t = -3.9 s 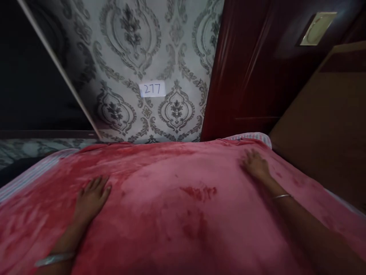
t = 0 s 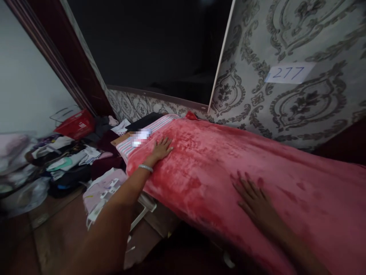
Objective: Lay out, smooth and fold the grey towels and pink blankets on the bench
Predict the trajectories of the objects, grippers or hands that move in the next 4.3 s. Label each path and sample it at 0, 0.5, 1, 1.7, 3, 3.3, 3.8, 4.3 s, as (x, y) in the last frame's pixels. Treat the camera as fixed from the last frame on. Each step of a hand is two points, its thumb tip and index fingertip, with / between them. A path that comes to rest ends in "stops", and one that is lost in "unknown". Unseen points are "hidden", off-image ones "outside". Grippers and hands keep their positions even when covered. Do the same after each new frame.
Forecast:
pink plush blanket: (269, 191) (269, 191) (269, 191) (272, 185) (262, 170) (249, 172) (248, 174) (251, 171)
left hand: (172, 148)/(171, 141) (144, 162)/(147, 156) (165, 147)/(169, 146) (182, 145)/(181, 146) (181, 141)/(179, 144) (182, 142)/(180, 146) (163, 137)/(163, 133) (158, 137)/(161, 132)

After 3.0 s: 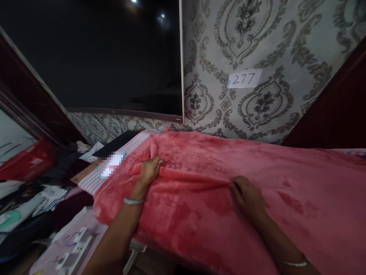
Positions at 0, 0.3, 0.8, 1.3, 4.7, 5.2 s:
pink plush blanket: (252, 195) (238, 198) (237, 205) (240, 204) (272, 235) (284, 236)
left hand: (161, 160)/(160, 163) (161, 162)/(161, 166) (140, 160)/(140, 155) (134, 161)/(137, 155) unknown
right hand: (230, 183)/(228, 186) (228, 186)/(230, 190) (227, 187)/(229, 191) (227, 187)/(229, 192) outside unknown

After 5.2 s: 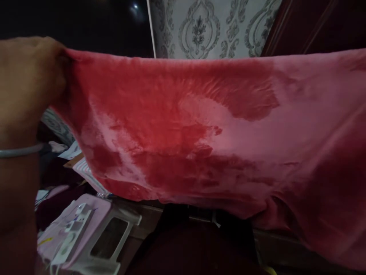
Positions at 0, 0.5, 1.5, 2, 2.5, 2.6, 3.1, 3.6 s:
pink plush blanket: (216, 164) (220, 160) (212, 153) (218, 155) (221, 154) stops

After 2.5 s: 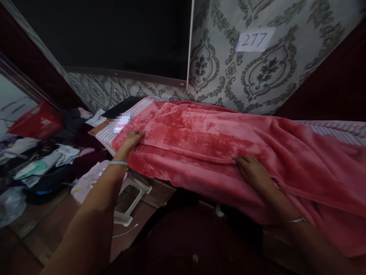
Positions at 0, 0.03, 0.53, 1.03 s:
right hand: (240, 164)/(231, 159) (240, 164)/(232, 160) (249, 173)/(241, 170) (234, 170)/(229, 162)

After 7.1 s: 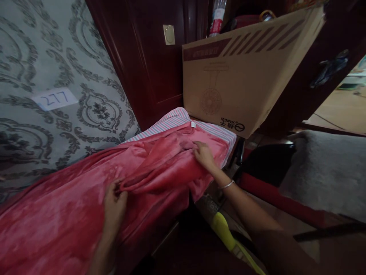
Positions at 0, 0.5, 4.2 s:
pink plush blanket: (91, 206) (98, 197) (91, 183)
pink plush blanket: (209, 145) (209, 145) (163, 149)
left hand: (126, 189)/(126, 181) (146, 175)/(147, 168) (136, 137)/(137, 137)
right hand: (191, 151)/(187, 144) (198, 155)/(193, 150) (187, 117)/(187, 118)

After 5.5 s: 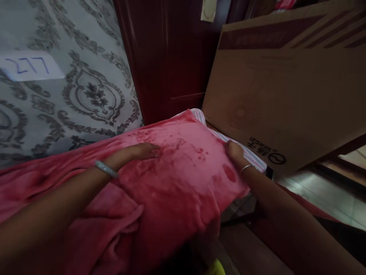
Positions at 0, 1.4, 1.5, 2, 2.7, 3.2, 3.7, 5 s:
pink plush blanket: (74, 218) (46, 250) (52, 243) (64, 230) (56, 240) (44, 246) (40, 258) hidden
pink plush blanket: (177, 176) outside stops

